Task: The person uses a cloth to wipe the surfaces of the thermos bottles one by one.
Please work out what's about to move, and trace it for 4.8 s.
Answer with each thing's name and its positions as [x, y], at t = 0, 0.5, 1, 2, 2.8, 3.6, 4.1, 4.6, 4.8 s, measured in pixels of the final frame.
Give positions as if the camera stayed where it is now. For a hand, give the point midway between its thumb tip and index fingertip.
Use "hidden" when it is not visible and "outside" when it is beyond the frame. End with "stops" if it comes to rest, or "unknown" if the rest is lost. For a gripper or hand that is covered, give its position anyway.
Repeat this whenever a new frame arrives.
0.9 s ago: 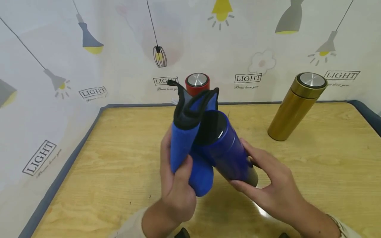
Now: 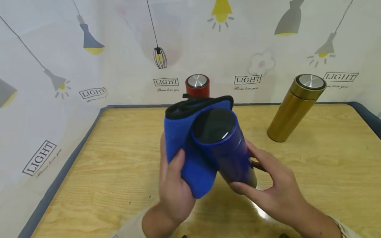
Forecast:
blue cloth with black trim: [190, 148] [217, 166] [234, 193] [241, 193] [233, 187] [201, 191] [203, 192] [201, 191] [199, 190]
blue thermos bottle: [227, 151] [242, 144] [250, 140] [262, 135] [272, 126] [247, 114] [247, 111] stops
left hand: [183, 131] [215, 140] [229, 154] [229, 156] [216, 156] [186, 167] [187, 170] [185, 169] [180, 169]
right hand: [238, 161] [246, 155] [252, 155] [256, 149] [262, 138] [246, 116] [246, 115] [250, 123] [239, 137]

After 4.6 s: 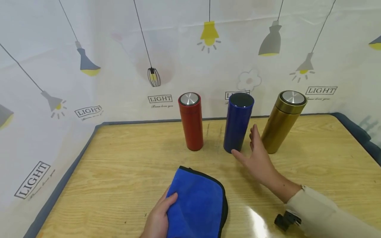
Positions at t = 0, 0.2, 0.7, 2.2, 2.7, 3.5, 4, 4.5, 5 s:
blue cloth with black trim: [196, 204] [194, 204] [189, 207] [152, 161] [179, 157] [187, 173] [194, 177] [184, 174] [189, 179]
red thermos bottle: [192, 122] [192, 122] [192, 122] [211, 143] [222, 166] [219, 176] [221, 174] [216, 179] [220, 179]
left hand: [179, 183] [175, 183] [171, 187] [131, 153] [165, 143] [194, 163] [203, 164] [193, 164] [198, 167]
right hand: [240, 135] [230, 149] [204, 129] [209, 147] [222, 166] [219, 176] [220, 175] [217, 179] [220, 180]

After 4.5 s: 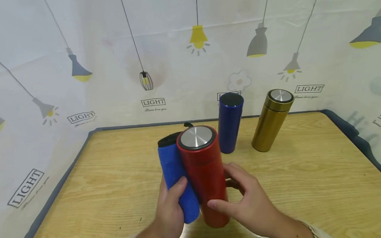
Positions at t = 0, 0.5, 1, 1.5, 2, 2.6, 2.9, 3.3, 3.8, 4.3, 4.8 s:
blue cloth with black trim: [176, 175] [181, 179] [173, 174] [179, 177] [184, 179] [174, 174] [167, 171] [182, 177] [195, 180] [189, 178] [176, 176]
red thermos bottle: [207, 177] [211, 176] [207, 179] [210, 177] [213, 173] [207, 177] [202, 180] [211, 172] [222, 165] [215, 170] [207, 175]
left hand: [185, 164] [189, 166] [181, 167] [188, 165] [193, 165] [178, 165] [173, 165] [190, 165] [203, 164] [196, 162] [183, 162]
right hand: [209, 177] [212, 179] [209, 183] [210, 182] [213, 178] [208, 183] [205, 185] [212, 179] [221, 171] [215, 176] [209, 180]

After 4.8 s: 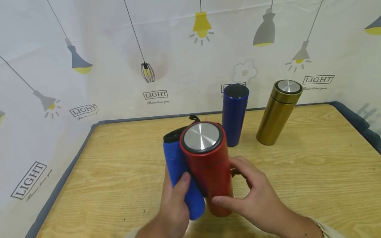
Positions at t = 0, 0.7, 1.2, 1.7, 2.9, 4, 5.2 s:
blue cloth with black trim: [179, 171] [175, 167] [190, 171] [191, 171] [191, 172] [184, 170] [195, 175]
red thermos bottle: [210, 170] [211, 169] [222, 164] [219, 164] [216, 167] [212, 167] [223, 161]
left hand: [186, 157] [178, 158] [194, 157] [201, 159] [199, 155] [191, 156] [203, 159]
right hand: [213, 175] [213, 173] [221, 167] [218, 167] [221, 164] [216, 169] [225, 167]

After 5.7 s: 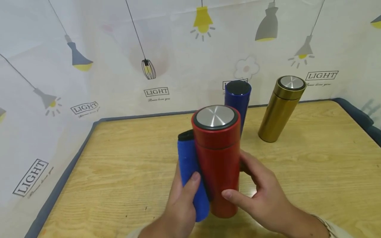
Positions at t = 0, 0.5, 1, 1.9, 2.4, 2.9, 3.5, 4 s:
blue cloth with black trim: [192, 171] [187, 169] [186, 169] [179, 167] [183, 168] [180, 168] [189, 172] [181, 170]
red thermos bottle: [220, 162] [216, 164] [215, 164] [209, 168] [212, 166] [209, 168] [215, 163] [211, 166]
left hand: [197, 153] [194, 153] [192, 153] [187, 153] [192, 153] [189, 153] [198, 155] [190, 155]
right hand: [223, 168] [222, 168] [221, 170] [216, 173] [218, 172] [217, 173] [222, 170] [219, 172]

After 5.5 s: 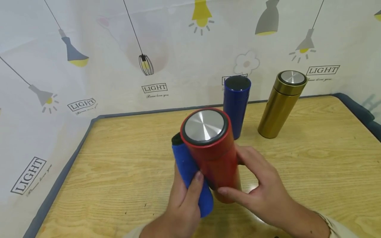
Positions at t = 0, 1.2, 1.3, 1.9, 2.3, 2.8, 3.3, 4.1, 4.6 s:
blue cloth with black trim: [189, 172] [180, 173] [177, 171] [188, 178] [185, 175] [176, 172] [187, 174] [186, 174] [194, 176]
red thermos bottle: [215, 157] [210, 163] [208, 164] [214, 161] [215, 162] [207, 164] [213, 158] [215, 154] [220, 150]
left hand: [199, 155] [187, 158] [185, 157] [195, 161] [191, 159] [186, 160] [194, 156] [188, 161] [195, 161]
right hand: [220, 166] [222, 171] [221, 171] [228, 171] [225, 171] [222, 171] [225, 168] [228, 165] [230, 162]

